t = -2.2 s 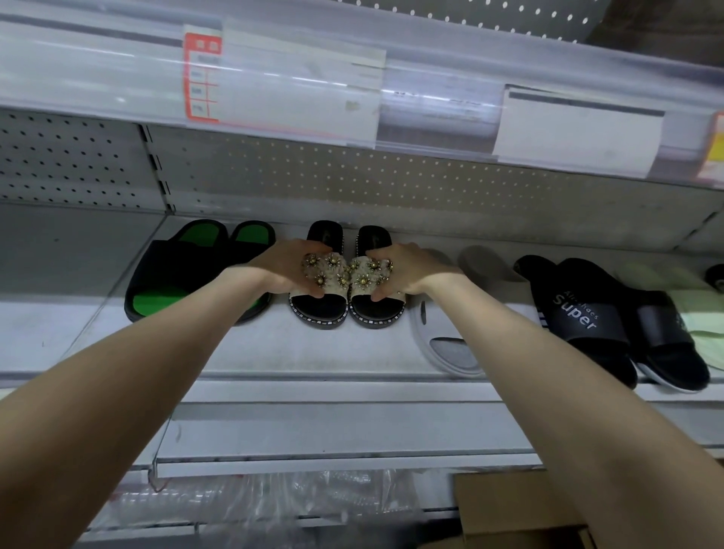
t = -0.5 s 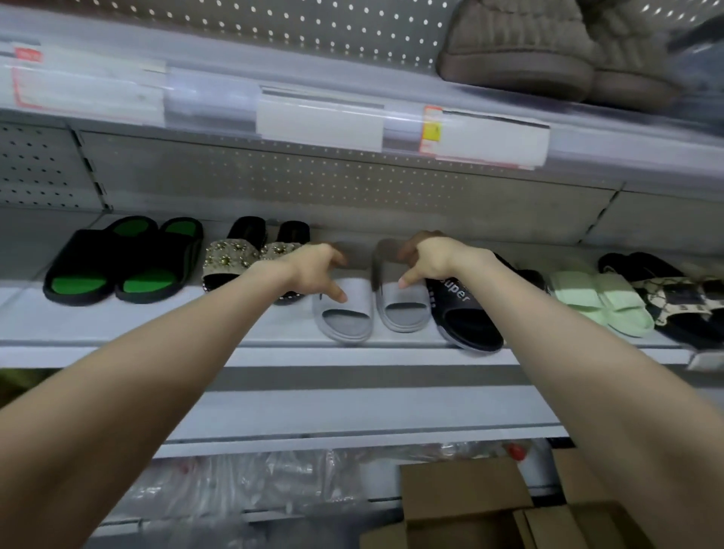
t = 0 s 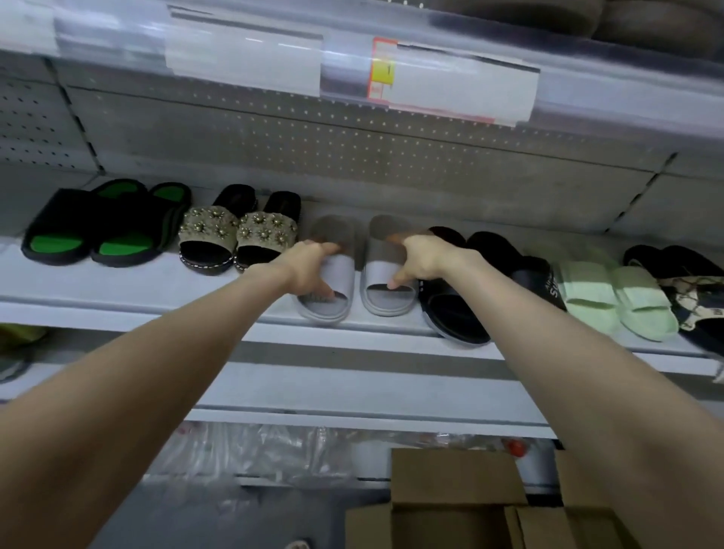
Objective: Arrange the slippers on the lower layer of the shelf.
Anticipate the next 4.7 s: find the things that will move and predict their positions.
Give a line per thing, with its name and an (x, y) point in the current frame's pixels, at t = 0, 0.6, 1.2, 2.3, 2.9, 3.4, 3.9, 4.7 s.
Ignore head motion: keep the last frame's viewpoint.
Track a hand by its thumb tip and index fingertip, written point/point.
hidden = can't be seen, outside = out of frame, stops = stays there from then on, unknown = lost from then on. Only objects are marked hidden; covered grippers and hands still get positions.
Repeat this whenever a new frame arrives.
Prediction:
plain gray slipper: (330, 269) (338, 259) (338, 251) (340, 247) stops
plain gray slipper: (388, 266) (388, 260) (388, 254) (388, 251) (387, 250) (387, 248) stops
left hand: (338, 294)/(336, 240) (341, 283)/(350, 230) (345, 272)/(351, 221) (348, 264)/(352, 219) (347, 259)/(352, 217) (347, 259)/(355, 219) (404, 244)/(396, 210) (493, 314)/(483, 256)
right hand: (388, 284)/(390, 232) (389, 279)/(382, 230) (390, 272)/(383, 226) (389, 270)/(379, 225) (387, 269)/(379, 222) (389, 266)/(381, 221) (451, 252)/(445, 220) (563, 310)/(550, 268)

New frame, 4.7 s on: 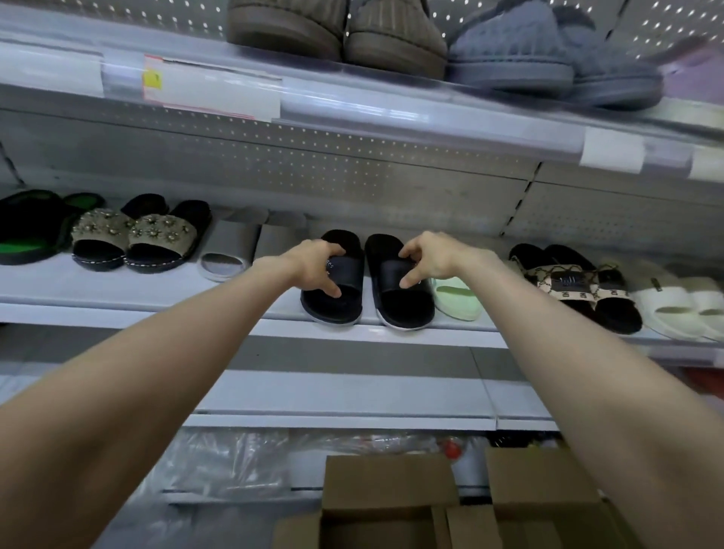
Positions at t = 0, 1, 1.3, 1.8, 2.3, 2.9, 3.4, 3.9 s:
black Super slipper: (337, 277) (346, 271) (347, 267) (348, 263) (349, 258) stops
black Super slipper: (398, 282) (396, 273) (397, 269) (397, 265) (397, 260) stops
left hand: (339, 292)/(340, 245) (350, 278)/(355, 237) (352, 274)/(356, 235) (354, 268)/(357, 230) (354, 262)/(359, 224) (354, 258)/(358, 223) (354, 261)/(357, 223) (355, 291)/(345, 246)
right hand: (398, 286)/(400, 254) (393, 276)/(391, 234) (393, 273)/(391, 231) (392, 269)/(390, 227) (391, 263)/(390, 222) (391, 259)/(391, 219) (393, 260)/(394, 219) (396, 293)/(395, 242)

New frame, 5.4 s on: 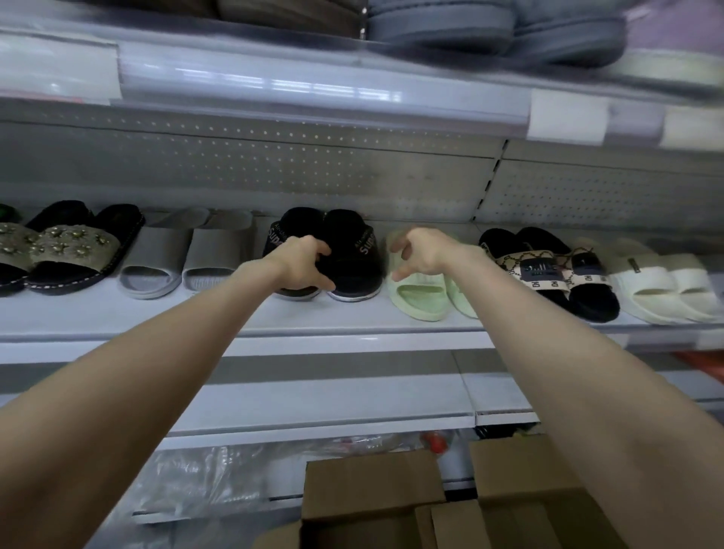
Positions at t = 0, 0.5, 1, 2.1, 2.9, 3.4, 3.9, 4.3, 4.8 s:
mint green ribbed slipper: (416, 283) (416, 283) (419, 276) (420, 263) stops
mint green ribbed slipper: (464, 294) (464, 294) (470, 275) (462, 261) (462, 253) (462, 254) (462, 254) (462, 254) (468, 254)
left hand: (334, 284)/(326, 247) (450, 310)/(427, 265) (441, 310)/(430, 258) (437, 297)/(431, 249) (437, 286)/(433, 239) (437, 287)/(433, 239) (437, 286)/(433, 238) (438, 287)/(431, 240) (494, 264)/(484, 230)
right hand: (390, 278)/(393, 249) (506, 301)/(497, 270) (491, 309)/(474, 259) (475, 297)/(458, 247) (473, 286)/(457, 239) (472, 286)/(457, 239) (472, 287)/(457, 240) (471, 287)/(457, 240) (531, 268)/(522, 239)

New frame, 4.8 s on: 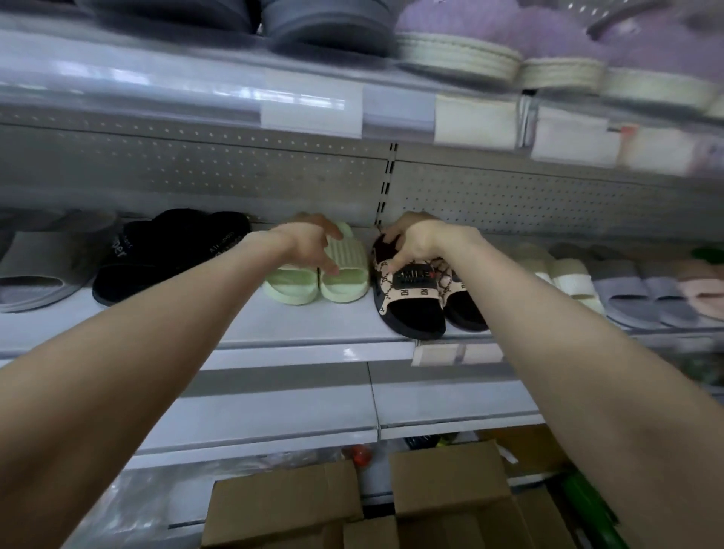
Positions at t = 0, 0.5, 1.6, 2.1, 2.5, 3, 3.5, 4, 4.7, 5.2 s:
black and beige patterned slipper: (408, 286) (408, 286) (415, 276) (412, 269) (411, 265) (411, 262) (409, 260) (413, 258) stops
black and beige patterned slipper: (458, 292) (458, 292) (465, 277) (460, 271) (458, 267) (456, 263) (454, 262) (458, 262) stops
left hand: (340, 271)/(340, 234) (430, 307)/(420, 258) (435, 323)/(424, 267) (430, 314)/(422, 260) (430, 307)/(423, 255) (431, 302)/(424, 250) (432, 300)/(423, 249) (436, 296)/(431, 260) (568, 297)/(542, 260) (616, 325)/(586, 282)
right hand: (381, 276)/(385, 244) (491, 294)/(478, 258) (487, 318)/(463, 266) (483, 311)/(463, 266) (481, 306)/(458, 255) (479, 301)/(455, 251) (478, 300)/(454, 250) (483, 295)/(467, 254) (617, 293)/(596, 259) (659, 315)/(629, 280)

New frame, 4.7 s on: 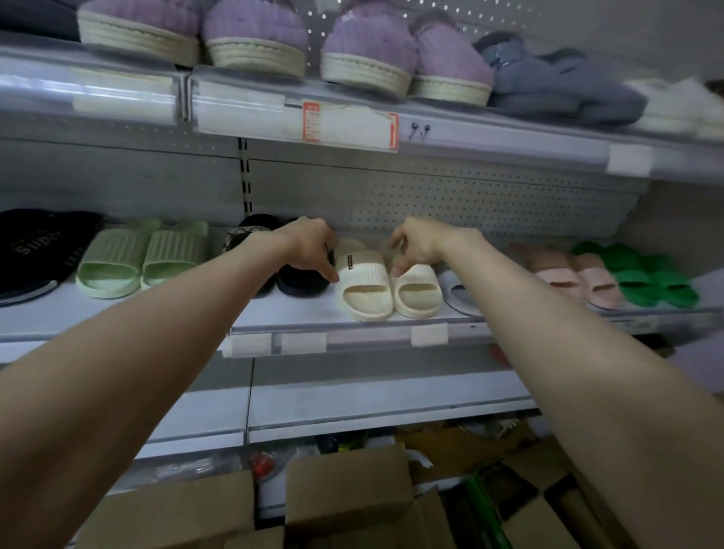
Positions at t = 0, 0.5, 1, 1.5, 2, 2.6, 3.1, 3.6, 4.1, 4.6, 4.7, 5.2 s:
cream ribbed slipper: (363, 281) (363, 281) (366, 280) (365, 274) (366, 268) (368, 262) (369, 258) (370, 258) (371, 257) (373, 257) stops
cream ribbed slipper: (415, 285) (415, 285) (412, 279) (407, 275) (408, 269) (408, 263) stops
left hand: (341, 278)/(334, 245) (406, 307)/(391, 268) (398, 314)/(381, 267) (382, 305)/(380, 262) (379, 297)/(380, 258) (381, 289)/(378, 252) (382, 284)/(383, 244) (380, 284)/(381, 244) (381, 284)/(382, 244) (381, 284)/(382, 245) (380, 285)/(382, 245) (390, 280)/(386, 247)
right hand: (392, 274)/(389, 243) (450, 296)/(437, 265) (437, 306)/(421, 262) (425, 307)/(410, 260) (423, 300)/(410, 261) (420, 292)/(408, 250) (418, 287)/(406, 246) (419, 287)/(406, 246) (419, 286)/(406, 246) (419, 286)/(406, 246) (419, 286)/(406, 246) (434, 274)/(430, 253)

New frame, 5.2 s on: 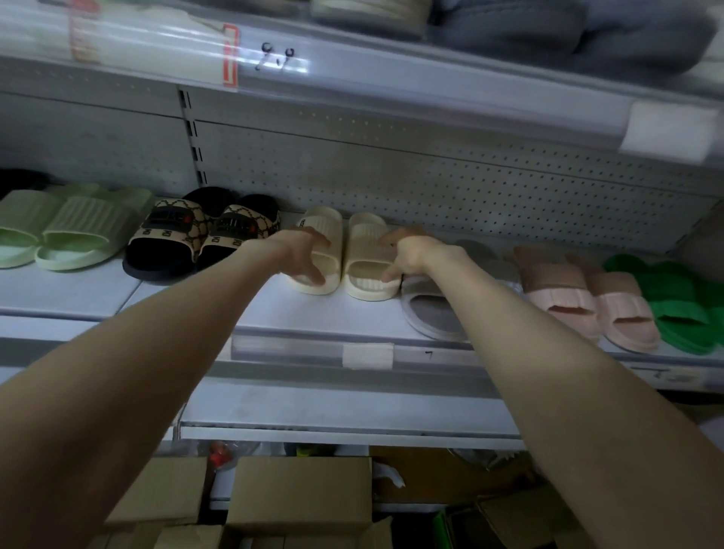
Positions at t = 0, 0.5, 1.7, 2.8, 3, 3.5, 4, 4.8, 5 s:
lavender-gray slipper: (431, 297) (431, 297) (447, 288) (452, 272) (452, 270) (453, 267) stops
lavender-gray slipper: (498, 269) (498, 269) (501, 291) (499, 275) (499, 275) (496, 270) stops
left hand: (321, 281)/(329, 238) (419, 273)/(418, 230) (461, 330)/(458, 278) (466, 304)/(463, 263) (463, 300)/(464, 262) (468, 302)/(464, 258) stops
right hand: (380, 279)/(387, 252) (480, 275)/(475, 235) (509, 335)/(498, 275) (509, 315)/(497, 264) (508, 312)/(497, 262) (505, 308)/(493, 258) stops

